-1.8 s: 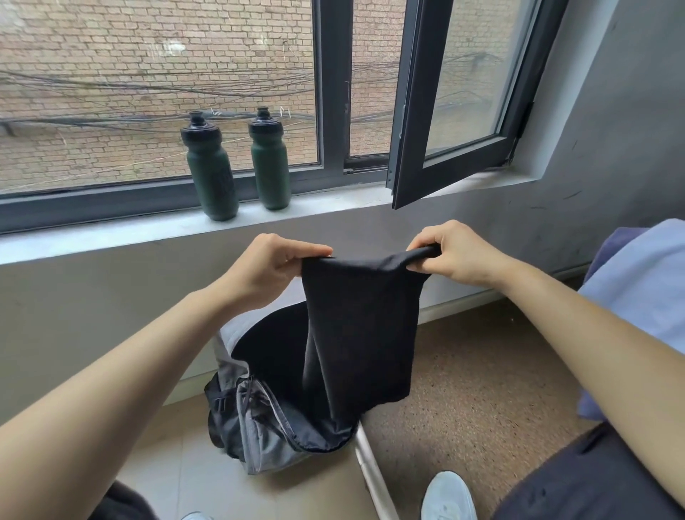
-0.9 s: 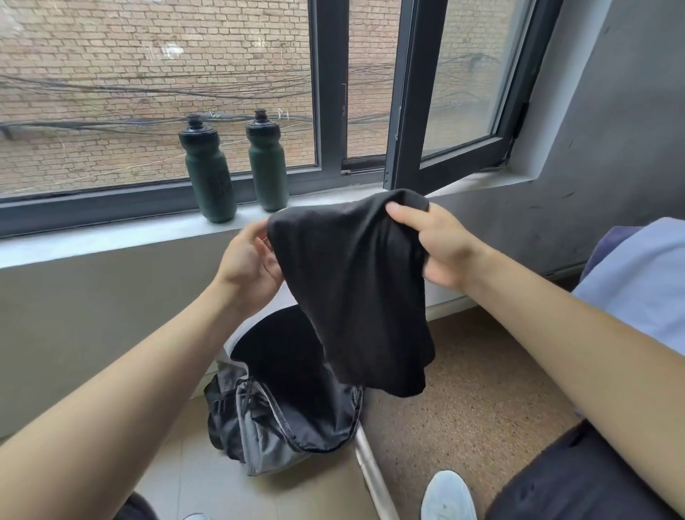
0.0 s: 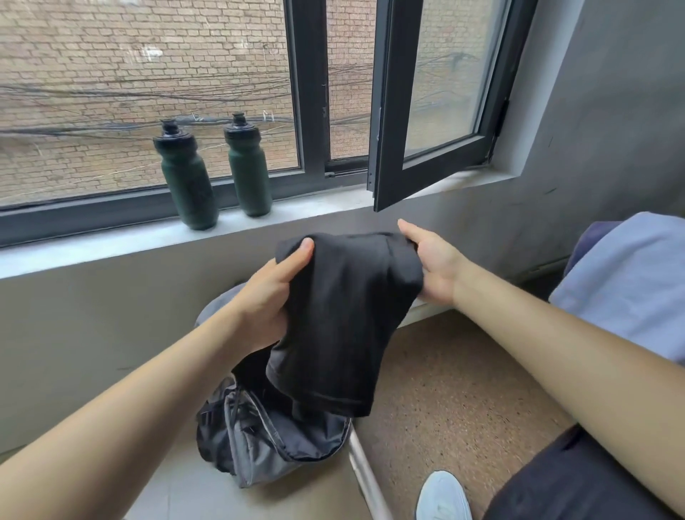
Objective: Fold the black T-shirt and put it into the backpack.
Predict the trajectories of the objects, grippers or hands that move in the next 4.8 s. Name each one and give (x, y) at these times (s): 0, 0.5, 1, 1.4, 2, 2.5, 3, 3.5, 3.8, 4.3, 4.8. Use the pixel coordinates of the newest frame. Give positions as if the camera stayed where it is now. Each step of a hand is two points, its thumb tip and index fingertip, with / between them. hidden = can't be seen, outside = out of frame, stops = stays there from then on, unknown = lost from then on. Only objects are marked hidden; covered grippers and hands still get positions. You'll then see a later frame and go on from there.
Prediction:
black T-shirt: (342, 313) (325, 309) (353, 320) (349, 310) (343, 307) (327, 287) (321, 300) (341, 291) (344, 309) (341, 297) (322, 323)
left hand: (315, 242)/(335, 252) (302, 266)/(315, 264) (316, 277)/(313, 279) (315, 274)/(282, 284) (283, 253)/(287, 264) (317, 264)/(264, 250) (315, 300)/(293, 297) (324, 317)/(312, 287) (345, 333)/(358, 307) (362, 336)/(339, 292) (301, 374)/(305, 325)
right hand: (397, 224)/(368, 247) (350, 277)/(343, 271) (378, 263)/(369, 268) (376, 248)/(368, 255) (375, 228)/(364, 249) (354, 294)/(350, 244) (340, 297)/(355, 276) (329, 319)/(331, 313) (328, 291)/(315, 295) (345, 270)/(338, 290) (366, 287)/(367, 297)

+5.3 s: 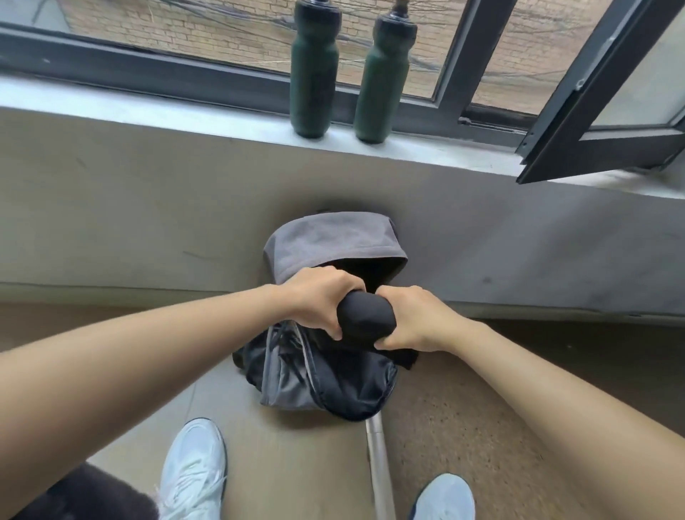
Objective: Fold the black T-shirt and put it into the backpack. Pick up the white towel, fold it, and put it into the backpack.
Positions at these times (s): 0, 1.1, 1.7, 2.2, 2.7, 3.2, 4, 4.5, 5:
black T-shirt: (366, 318) (317, 319) (325, 318) hidden hidden hidden hidden hidden hidden
grey and black backpack: (326, 327) (331, 296) (321, 297) (321, 303) (326, 311) (344, 338) stops
left hand: (344, 336)/(362, 302) (276, 333)/(278, 334) (275, 324)/(273, 315) (268, 324)/(273, 318) (273, 323)/(293, 326) (479, 355)/(476, 359) outside outside (683, 238)/outside
right hand: (373, 345)/(374, 308) (321, 335)/(332, 307) (339, 355)/(336, 310) (388, 365)/(391, 344) (394, 357)/(393, 338) (547, 323)/(541, 322) outside outside outside

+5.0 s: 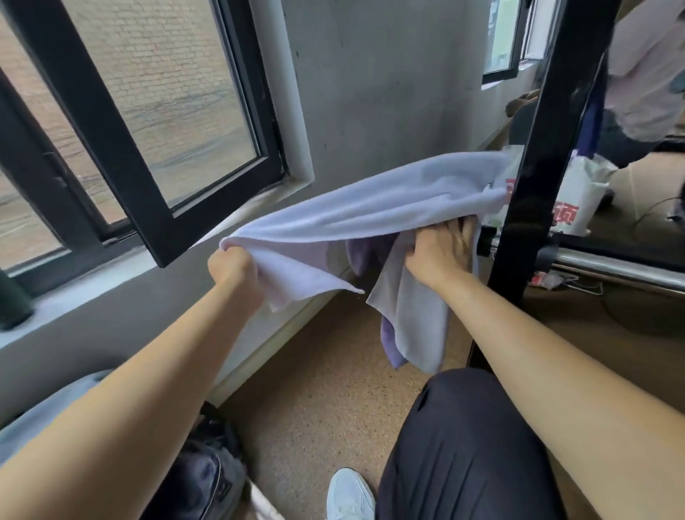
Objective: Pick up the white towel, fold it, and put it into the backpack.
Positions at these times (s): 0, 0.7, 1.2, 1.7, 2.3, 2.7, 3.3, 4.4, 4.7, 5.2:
white towel: (359, 212) (179, 388) (261, 357) (225, 371) (160, 382) (162, 389) (175, 370) (179, 409) (190, 400) (202, 417)
light grey towel: (420, 295) (418, 256) (425, 275) (416, 274) stops
left hand: (233, 253)/(241, 241) (157, 312)/(166, 306) (200, 292)/(216, 300) (195, 306)/(176, 310) (23, 348)/(49, 362) (7, 386)/(25, 393) outside/(6, 418) (137, 358)/(132, 369) (129, 400)/(156, 369) (142, 397)/(166, 339)
right hand: (414, 244)/(421, 209) (385, 216)/(401, 174) (378, 236)/(390, 199) (220, 321)/(221, 317) (204, 339)/(213, 334) (195, 348)/(210, 340) (245, 331)/(253, 325) (178, 380)/(132, 374) (155, 360)/(143, 349) (156, 335)/(156, 342)

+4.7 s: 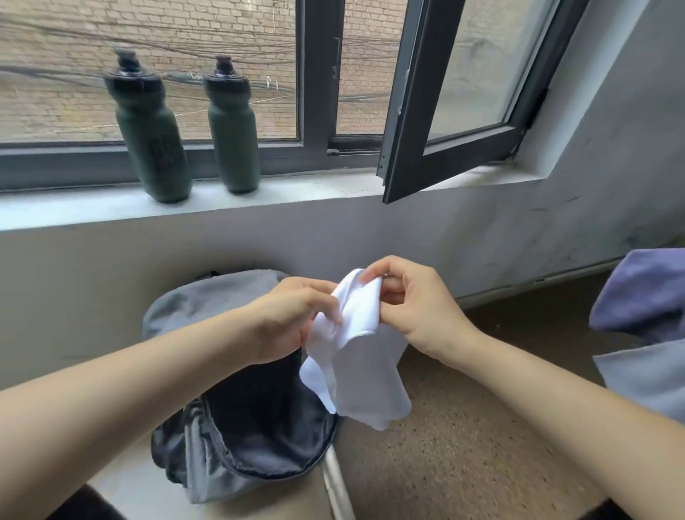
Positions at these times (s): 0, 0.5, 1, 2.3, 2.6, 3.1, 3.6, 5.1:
white towel: (355, 352) (367, 379) (355, 359) (354, 357) (362, 361) (391, 343) (384, 319) (377, 349)
left hand: (332, 329)/(360, 310) (354, 339)/(396, 290) (359, 303)/(374, 292) (362, 279)/(376, 294) (368, 288)/(370, 292) (381, 345)/(371, 353) (314, 303)/(305, 305) (367, 274)/(349, 287)
right hand: (369, 302)/(365, 284) (382, 278)/(379, 285) (383, 270)/(390, 299) (369, 281)/(365, 273) (372, 278)/(373, 270) (407, 245)/(409, 243) (454, 254)/(455, 245) (404, 278)/(411, 294)

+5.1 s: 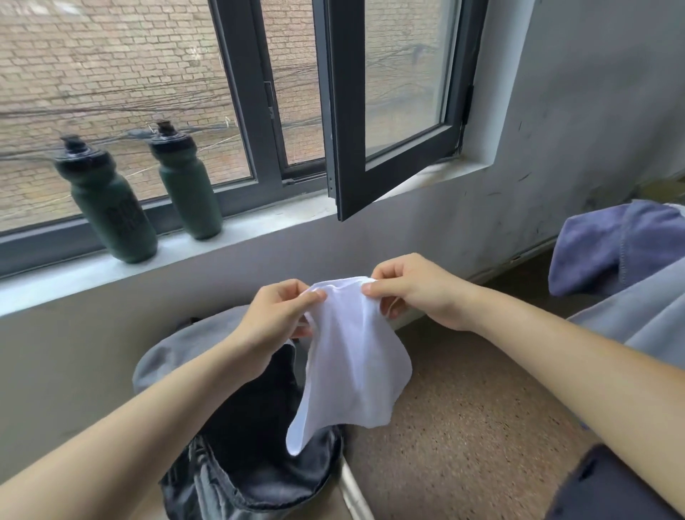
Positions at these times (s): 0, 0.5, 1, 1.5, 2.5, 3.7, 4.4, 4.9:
white towel: (351, 359) (342, 363) (346, 373) (365, 334) (380, 298) (409, 270) (380, 298) (355, 308)
left hand: (329, 291)/(316, 307) (331, 293)/(334, 307) (342, 303)/(340, 292) (340, 327)/(346, 336) (371, 376)/(348, 329) (424, 334)/(395, 306) (317, 316)/(319, 315) (266, 297)/(281, 297)
right hand: (363, 288)/(372, 301) (352, 305)/(338, 314) (346, 300)/(344, 301) (352, 276)/(363, 286) (414, 224)/(404, 231) (414, 188)/(417, 196) (439, 230)/(443, 245) (415, 233)/(406, 243)

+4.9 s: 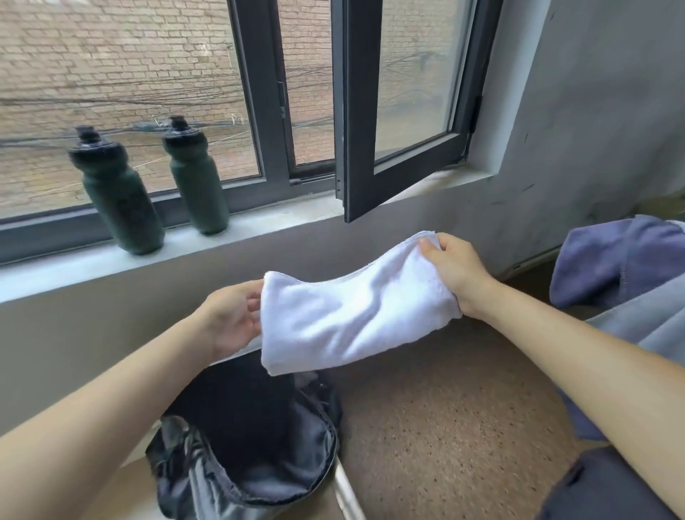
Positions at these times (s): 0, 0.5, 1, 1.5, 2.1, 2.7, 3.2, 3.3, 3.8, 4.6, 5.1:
white towel: (359, 309) (398, 328) (382, 324) (363, 314) (354, 321) (351, 305) (363, 300) (368, 293) (341, 308) (267, 401) (266, 410)
grey and black backpack: (244, 427) (244, 427) (244, 427) (244, 427) (244, 427) (244, 427) (244, 427) (244, 427) (244, 427) (244, 427) (220, 411)
left hand: (270, 294)/(286, 295) (360, 334)/(356, 287) (327, 376)/(330, 361) (306, 286)/(301, 297) (323, 283)/(344, 286) (351, 321)/(341, 300) (330, 338)/(341, 287) (341, 337)/(345, 283) (342, 311)/(342, 294) (264, 424)/(253, 385) (207, 421)/(202, 402)
right hand: (421, 237)/(412, 248) (372, 255)/(361, 270) (421, 240)/(425, 259) (411, 254)/(424, 276) (349, 290)/(349, 282) (353, 281)/(354, 274) (377, 282)/(360, 285) (390, 255)/(356, 279) (350, 279)/(341, 280) (276, 422)/(279, 391) (291, 420)/(289, 399)

